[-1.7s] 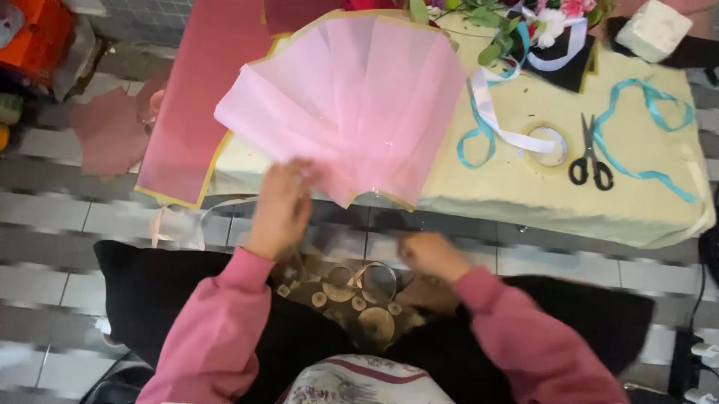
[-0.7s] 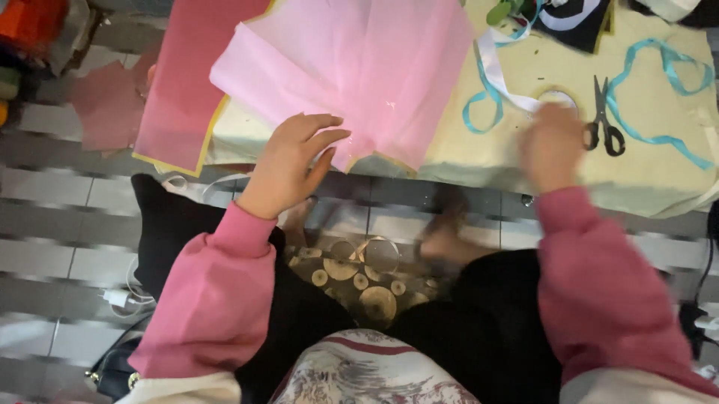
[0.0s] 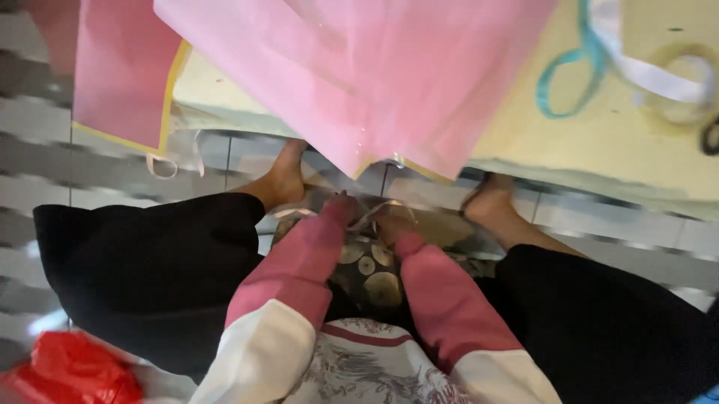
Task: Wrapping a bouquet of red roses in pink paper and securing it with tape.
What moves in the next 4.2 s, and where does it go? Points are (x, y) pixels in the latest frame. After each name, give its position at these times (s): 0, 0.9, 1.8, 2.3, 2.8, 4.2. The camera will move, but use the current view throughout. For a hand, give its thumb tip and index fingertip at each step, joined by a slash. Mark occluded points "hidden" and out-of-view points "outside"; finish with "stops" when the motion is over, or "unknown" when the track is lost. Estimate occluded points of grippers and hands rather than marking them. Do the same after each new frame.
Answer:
whitish clear tape roll: hidden (396, 213) (450, 247) (482, 182) (433, 109) (466, 114)
left hand: (350, 212)/(349, 209) (361, 215)/(363, 204) (432, 247)/(443, 251) (462, 157)/(471, 174) (371, 46)/(397, 46) (474, 143)/(523, 65)
right hand: (380, 221)/(375, 216) (459, 174)/(452, 163) (477, 246)/(467, 257) (523, 197)/(491, 206) (479, 180)/(443, 173) (503, 126)/(459, 167)

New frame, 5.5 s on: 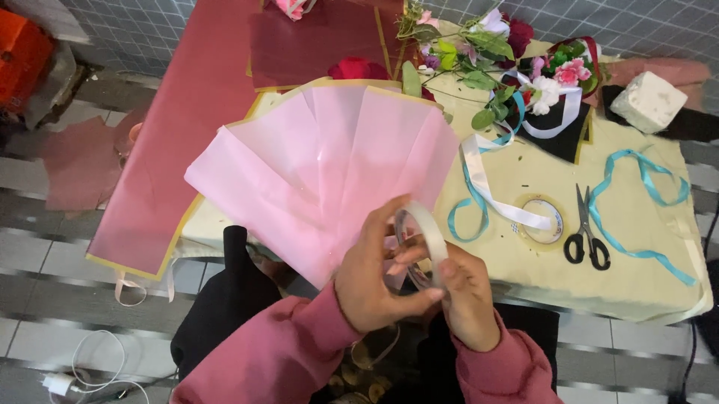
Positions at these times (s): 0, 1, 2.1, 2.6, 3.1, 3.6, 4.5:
whitish clear tape roll: (420, 247) (384, 237) (396, 246) (392, 247) (395, 249) (399, 249) (396, 242)
left hand: (432, 295)/(405, 200) (344, 201)/(412, 231) (393, 246)/(398, 203) (362, 213)/(404, 212) (375, 223)/(405, 217) (364, 212)/(407, 219) (397, 256)/(383, 185)
right hand: (447, 262)/(401, 263) (394, 288)/(388, 265) (412, 288)/(402, 265) (413, 293)/(400, 276) (410, 286)/(403, 294) (424, 299)/(391, 271) (409, 287)/(385, 260)

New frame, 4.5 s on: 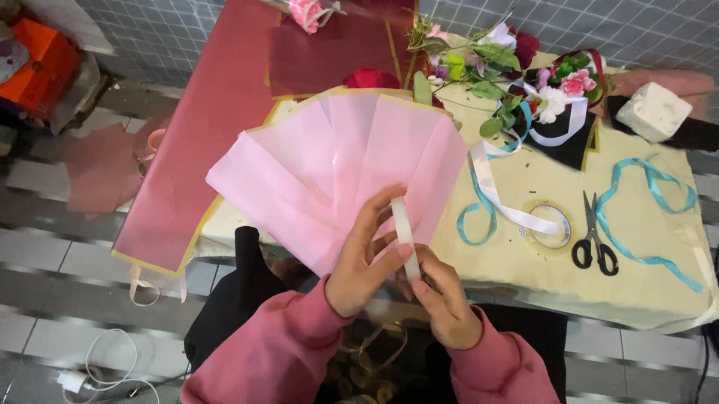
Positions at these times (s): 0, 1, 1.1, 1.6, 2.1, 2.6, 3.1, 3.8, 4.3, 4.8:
whitish clear tape roll: (404, 239) (413, 259) (416, 257) (420, 245) (398, 256) (403, 264) (412, 277) (415, 277) (413, 266) (395, 240)
left hand: (405, 251)/(392, 185) (420, 290)/(416, 236) (420, 286)/(426, 246) (415, 262)/(381, 186) (398, 263)/(398, 213) (424, 296)/(411, 227) (428, 304)/(423, 238) (425, 294)/(427, 241) (415, 283)/(421, 221) (390, 238)/(387, 191)
right hand: (416, 281)/(393, 257) (433, 285)/(405, 284) (436, 282)/(409, 282) (449, 277)/(419, 272) (424, 297)/(399, 283) (422, 298)/(399, 290) (434, 294)/(409, 291) (425, 281)/(410, 287) (429, 284)/(405, 269) (421, 292)/(394, 263)

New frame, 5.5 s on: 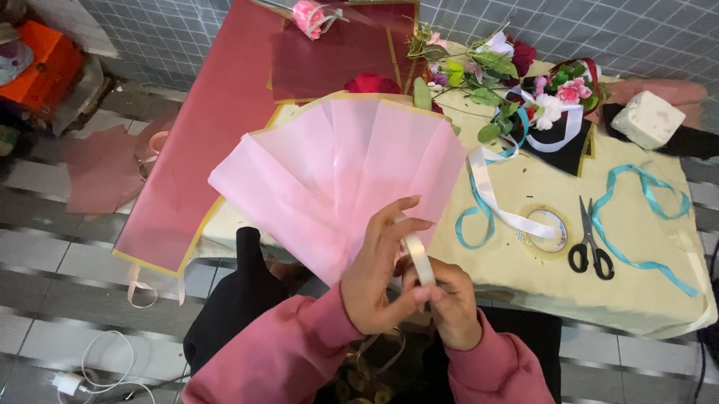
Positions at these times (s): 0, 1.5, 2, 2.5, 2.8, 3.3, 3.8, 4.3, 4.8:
whitish clear tape roll: (417, 260) (406, 251) (407, 251) (409, 255) (414, 250) (425, 234) (413, 248) (432, 245) (488, 245)
left hand: (426, 292)/(425, 222) (412, 262)/(415, 213) (413, 265)/(416, 217) (413, 269)/(417, 221) (404, 258)/(413, 210) (422, 263)/(414, 252) (349, 202)/(348, 201) (286, 179)/(292, 173) (347, 198)/(328, 171)
right hand: (431, 288)/(409, 293) (424, 278)/(405, 280) (427, 275)/(413, 288) (424, 281)/(408, 286) (428, 274)/(409, 275) (430, 276)/(417, 253) (407, 280)/(409, 287) (457, 289)/(452, 274) (503, 277)/(510, 267)

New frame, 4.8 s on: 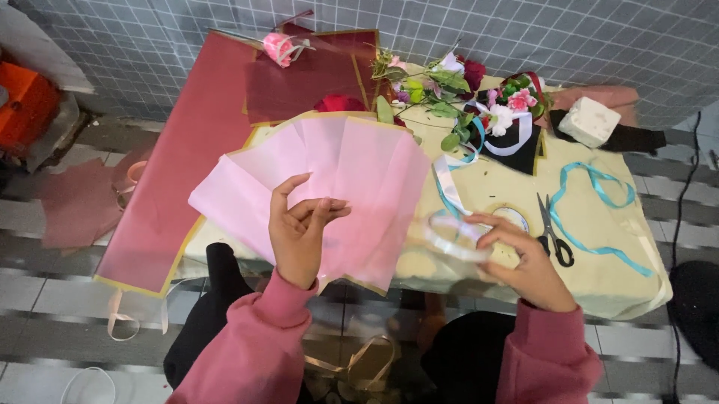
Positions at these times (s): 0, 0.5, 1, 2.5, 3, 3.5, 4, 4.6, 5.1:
whitish clear tape roll: (456, 238) (377, 305) (401, 332) (543, 257) (529, 244) (520, 237) (524, 236) (500, 181) (500, 181)
black-handled scissors: (550, 236) (550, 236) (557, 236) (541, 236) (545, 248) (549, 234) (550, 234) (523, 236) (569, 250)
cut strip of clear tape: hidden hidden hidden hidden hidden hidden hidden (525, 148) (468, 169)
left hand: (326, 201)/(307, 178) (398, 275)/(408, 256) (418, 306)/(432, 275) (577, 157)/(597, 143) (570, 140)/(591, 131) (564, 158)/(583, 154) (566, 160)/(581, 156) (548, 124)/(569, 114) (470, 155)/(483, 140)
right hand: (471, 265)/(477, 256) (429, 296)/(421, 281) (548, 256)/(563, 237) (513, 254)/(531, 241) (511, 263)/(530, 252) (520, 253)/(536, 245) (509, 242)/(538, 247) (507, 250)/(513, 224) (510, 224)/(511, 208)

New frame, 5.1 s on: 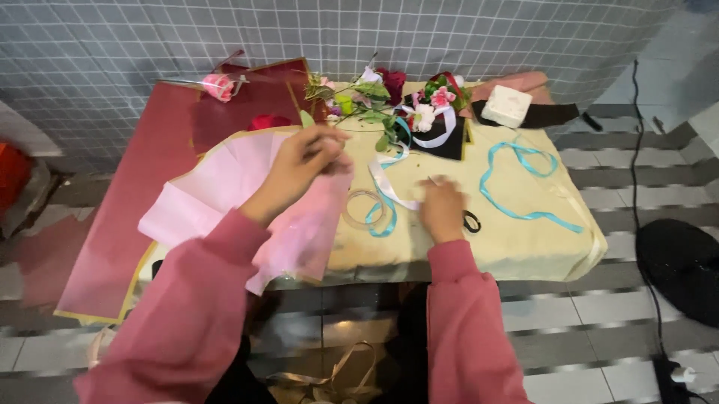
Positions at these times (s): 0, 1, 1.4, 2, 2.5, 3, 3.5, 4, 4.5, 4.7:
black-handled scissors: (463, 218) (390, 191) stops
cut strip of clear tape: (340, 160) (297, 234) (293, 242) (301, 241) (309, 236) (298, 233) (325, 231) (299, 238) (301, 241) (307, 237)
left hand: (337, 148)/(347, 134) (292, 239)/(271, 184) (298, 246)/(278, 192) (301, 238)/(290, 205) (301, 235)/(297, 235) (292, 232)/(289, 227) (293, 232)/(293, 232) (296, 237)/(297, 249) (298, 243)/(305, 249) (303, 248)/(307, 251)
right hand: (423, 207)/(422, 193) (320, 199)/(311, 219) (301, 244)/(294, 235) (316, 234)/(309, 244) (317, 232)/(313, 235) (304, 237)/(304, 225) (332, 212)/(333, 213) (301, 237)/(306, 235) (299, 230)/(299, 232) (308, 226)/(314, 225)

